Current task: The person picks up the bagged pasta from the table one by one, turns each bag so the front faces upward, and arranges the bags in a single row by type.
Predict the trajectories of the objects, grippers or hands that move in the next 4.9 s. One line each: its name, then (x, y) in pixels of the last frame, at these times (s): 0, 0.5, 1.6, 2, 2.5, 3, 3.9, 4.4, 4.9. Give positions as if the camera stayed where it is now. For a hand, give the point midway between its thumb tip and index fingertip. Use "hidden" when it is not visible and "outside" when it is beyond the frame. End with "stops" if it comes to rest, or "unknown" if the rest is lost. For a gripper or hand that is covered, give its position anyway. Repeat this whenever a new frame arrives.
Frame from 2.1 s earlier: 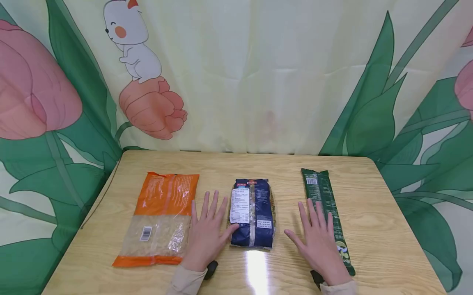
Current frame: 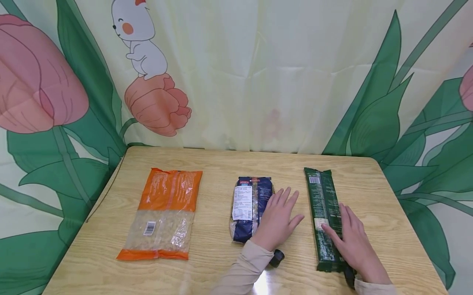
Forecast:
left hand: (304, 203) (314, 201) (320, 191) (320, 192) (318, 193) (316, 193) (323, 195) (313, 193) (315, 191)
right hand: (336, 214) (336, 215) (330, 221) (327, 224) stops

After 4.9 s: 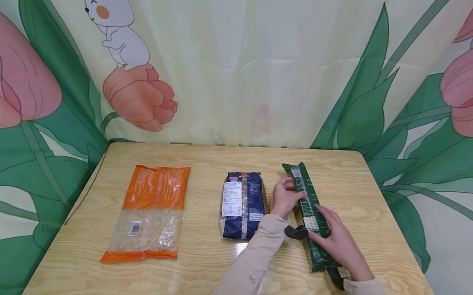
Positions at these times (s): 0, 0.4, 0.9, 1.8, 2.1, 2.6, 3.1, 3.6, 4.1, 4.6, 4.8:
long green spaghetti bag: (310, 213) (311, 213) (314, 212) (313, 206) (310, 203) (309, 203) (310, 202) (316, 203) (317, 202) (314, 202) (312, 199)
left hand: (305, 186) (306, 186) (307, 187) (305, 184) (303, 181) (301, 180) (302, 179) (304, 179) (305, 178) (304, 178) (303, 176)
right hand: (314, 219) (316, 215) (317, 215) (322, 209) (320, 207) (315, 208) (312, 209) (318, 208) (321, 205) stops

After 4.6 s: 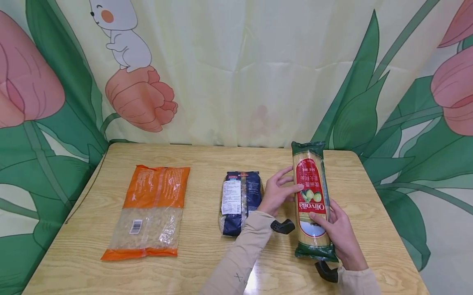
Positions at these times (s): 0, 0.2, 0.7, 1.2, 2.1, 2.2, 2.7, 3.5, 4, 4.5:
long green spaghetti bag: (312, 199) (310, 197) (309, 198) (315, 198) (315, 205) (315, 205) (314, 207) stops
left hand: (302, 176) (300, 174) (300, 174) (305, 176) (306, 185) (305, 185) (304, 188) (302, 186) (287, 177) (261, 172)
right hand: (318, 203) (320, 201) (322, 200) (330, 202) (328, 204) (327, 204) (327, 207) (323, 208) (308, 204) (286, 198)

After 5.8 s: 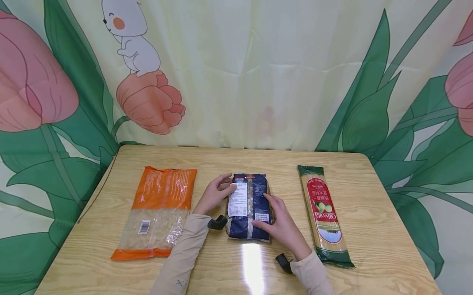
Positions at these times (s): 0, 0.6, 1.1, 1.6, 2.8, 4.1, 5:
left hand: (236, 180) (237, 182) (235, 181) (237, 179) (241, 177) (247, 180) (247, 183)
right hand: (260, 207) (260, 207) (262, 205) (267, 203) (269, 204) (257, 203) (266, 200)

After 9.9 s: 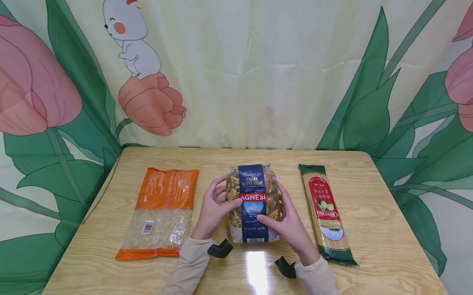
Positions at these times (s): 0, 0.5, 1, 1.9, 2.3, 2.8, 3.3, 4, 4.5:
left hand: (238, 187) (238, 187) (242, 184) (241, 183) (234, 185) (227, 185) (203, 188) (162, 184) (145, 185)
right hand: (270, 198) (270, 199) (270, 197) (268, 196) (273, 196) (268, 194) (238, 202) (201, 210) (185, 214)

